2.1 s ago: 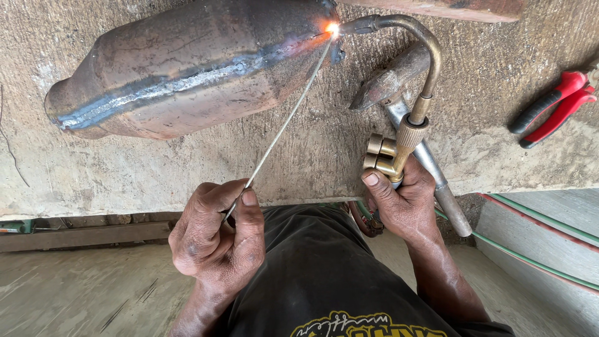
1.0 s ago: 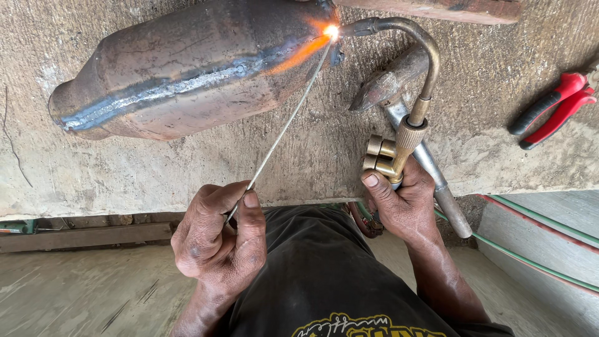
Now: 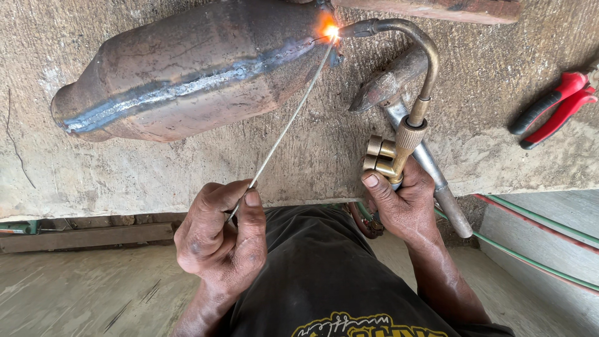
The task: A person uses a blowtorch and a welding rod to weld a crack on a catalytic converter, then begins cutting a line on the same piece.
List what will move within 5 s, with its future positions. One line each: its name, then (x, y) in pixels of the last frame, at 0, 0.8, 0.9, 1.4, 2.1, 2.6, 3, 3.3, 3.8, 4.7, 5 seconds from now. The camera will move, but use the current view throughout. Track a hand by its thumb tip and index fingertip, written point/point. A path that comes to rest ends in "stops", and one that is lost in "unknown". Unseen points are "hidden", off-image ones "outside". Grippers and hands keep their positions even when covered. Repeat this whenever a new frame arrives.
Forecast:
thin welding rod: (286, 127) (291, 124) (290, 124) (289, 125) (272, 121) (263, 122) (261, 124) (262, 123) (264, 131) stops
left hand: (252, 199)/(251, 193) (257, 201)/(263, 201) (256, 201)/(262, 201) (258, 202)/(261, 198) (242, 210)/(247, 207) (237, 215)/(238, 210) stops

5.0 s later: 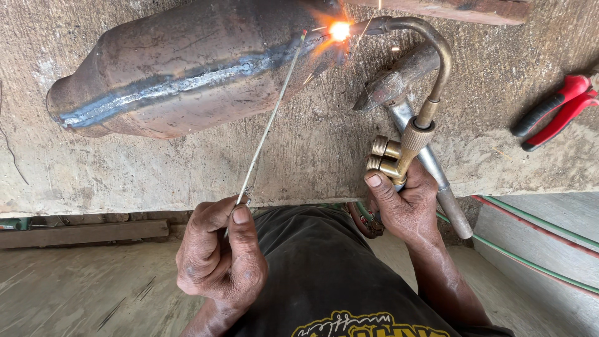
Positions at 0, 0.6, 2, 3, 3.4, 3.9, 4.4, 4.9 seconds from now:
thin welding rod: (268, 129) (267, 131) (284, 122) (278, 126) (257, 126) (255, 121) (259, 121) (261, 119)
left hand: (240, 217)/(240, 208) (241, 217)/(240, 208) (252, 205)/(247, 196) (248, 208)/(245, 200) (226, 222)/(225, 214) (225, 215)/(225, 207) (229, 212)/(227, 204) (229, 212)/(229, 204)

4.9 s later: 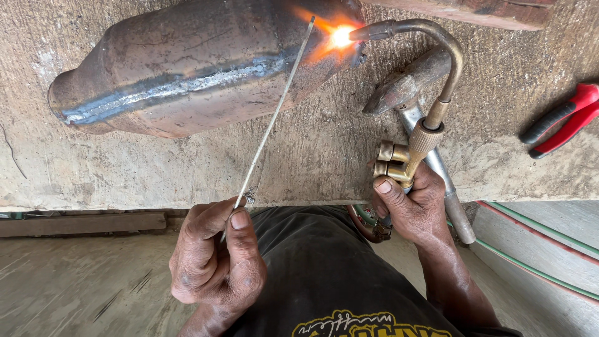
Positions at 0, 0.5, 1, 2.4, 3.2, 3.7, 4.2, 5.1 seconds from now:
thin welding rod: (271, 124) (268, 126) (267, 127) (265, 126) (227, 139) (106, 169) (4, 195) hidden
left hand: (237, 218)/(237, 210) (234, 218)/(235, 210) (234, 219)/(233, 210) (231, 220)/(233, 213) (204, 230)/(207, 234) (3, 229)/(34, 240) (10, 211)/(16, 203) (12, 203)/(43, 217)
right hand: (380, 185)/(381, 158) (379, 186)/(382, 158) (379, 186)/(381, 158) (381, 187)/(376, 170) (379, 188)/(376, 167) (378, 186)/(377, 162) (380, 183)/(380, 158) (380, 185)/(383, 161)

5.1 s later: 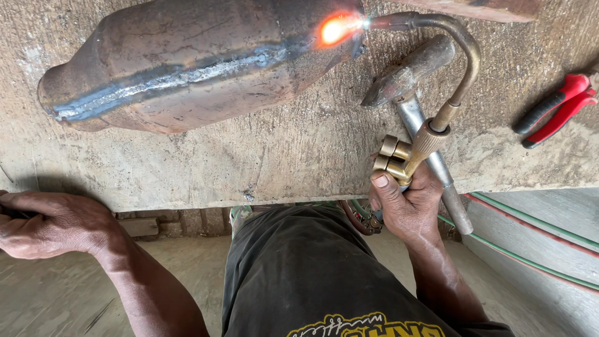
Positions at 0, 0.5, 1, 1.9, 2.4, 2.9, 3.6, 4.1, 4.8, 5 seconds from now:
brass gas welding torch: (430, 139) (420, 145) stops
left hand: outside/(31, 223) (4, 212)/(35, 233) (5, 209)/(15, 206) stops

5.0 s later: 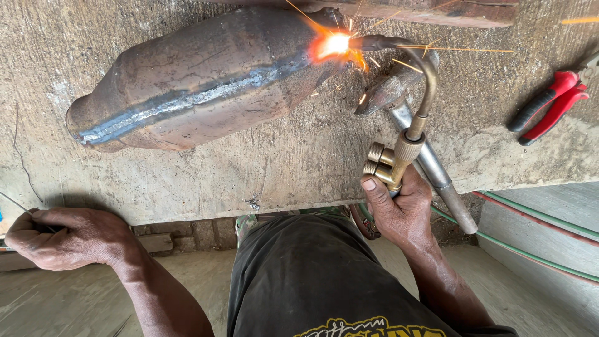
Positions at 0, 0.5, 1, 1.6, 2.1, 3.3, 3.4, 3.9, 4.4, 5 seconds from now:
brass gas welding torch: (408, 148) (410, 145) (407, 146) (593, 275) outside hidden hidden hidden (473, 268) outside
thin welding rod: (16, 203) (14, 201) hidden hidden hidden hidden hidden outside stops
red and black pliers: (560, 96) (560, 96) (560, 96) (560, 96) (560, 96) (419, 264) (363, 289) (55, 216) (81, 184) (96, 185)
left hand: (35, 226)/(43, 225) (36, 226)/(42, 224) (26, 231)/(40, 228) (31, 216)/(38, 220) (243, 244)/(247, 236) (410, 324)/(388, 310) outside/(353, 328) (51, 258)/(52, 218) (74, 216)/(78, 179) (101, 209)/(97, 190)
right hand: (368, 183)/(374, 157) (369, 180)/(375, 154) (369, 186)/(374, 159) (520, 257)/(494, 246) outside unknown

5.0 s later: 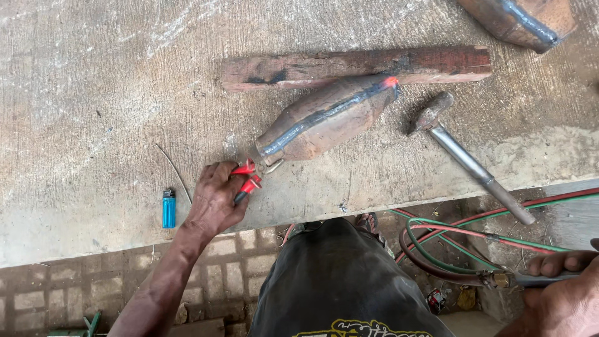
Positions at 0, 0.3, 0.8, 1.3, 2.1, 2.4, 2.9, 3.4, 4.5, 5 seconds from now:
brass gas welding torch: (543, 279) (540, 278) (534, 281) (524, 269) (560, 214) (566, 218) (547, 218) (591, 189) (541, 184) (562, 169)
rusty catalytic converter: (328, 118) (320, 124) (301, 119) (330, 110) (357, 104) (356, 104) (359, 105) stops
red and black pliers: (250, 177) (243, 186) (216, 165) (230, 130) (259, 113) (259, 116) (257, 123) (240, 124) (257, 149) (264, 140)
left hand: (247, 198)/(249, 182) (250, 215)/(255, 204) (199, 169)/(220, 190) (219, 128)/(227, 154) (245, 111)/(263, 135) (242, 117)/(268, 124) (241, 127)/(259, 143) (224, 129)/(246, 132) (247, 174)/(268, 156) (258, 163)/(276, 143)
right hand: outside/(591, 243) (594, 252)/(594, 242) outside/(577, 244) (563, 239)/(560, 227) (534, 210)/(521, 210) (533, 214)/(519, 210) (544, 216)/(531, 214) (533, 207)/(509, 199) (523, 193)/(502, 191) (511, 199)/(494, 195)

